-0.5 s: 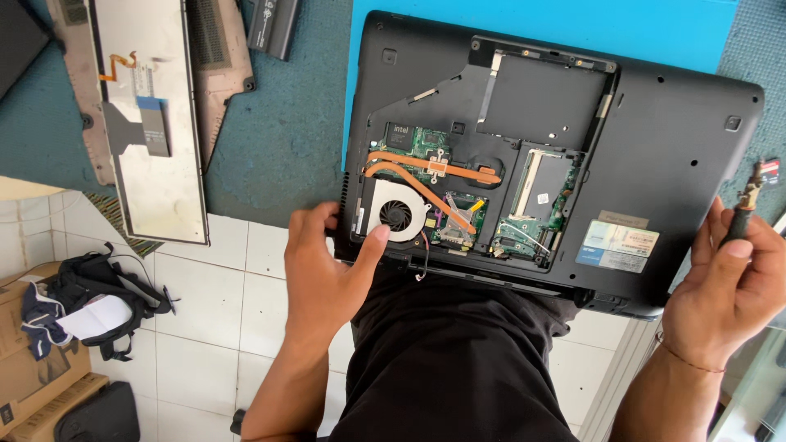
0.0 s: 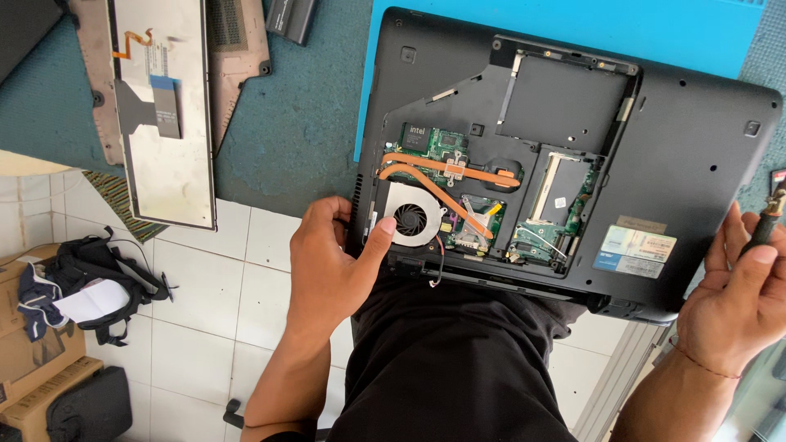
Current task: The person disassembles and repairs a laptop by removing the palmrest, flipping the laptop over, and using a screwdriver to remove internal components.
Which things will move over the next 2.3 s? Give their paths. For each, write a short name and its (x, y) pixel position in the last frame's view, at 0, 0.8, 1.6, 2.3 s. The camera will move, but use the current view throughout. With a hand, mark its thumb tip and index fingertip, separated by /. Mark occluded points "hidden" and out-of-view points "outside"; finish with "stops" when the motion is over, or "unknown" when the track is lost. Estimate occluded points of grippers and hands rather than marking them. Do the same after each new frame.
black and red screwdriver: (765, 225) (641, 225) (560, 241) (583, 231)
left hand: (388, 224)/(355, 219) (387, 222)/(358, 194) (452, 213)/(437, 183) (447, 215)/(432, 188)
right hand: (768, 254)/(765, 226) (645, 247)/(639, 217) (579, 258)/(570, 232) (600, 248)/(596, 225)

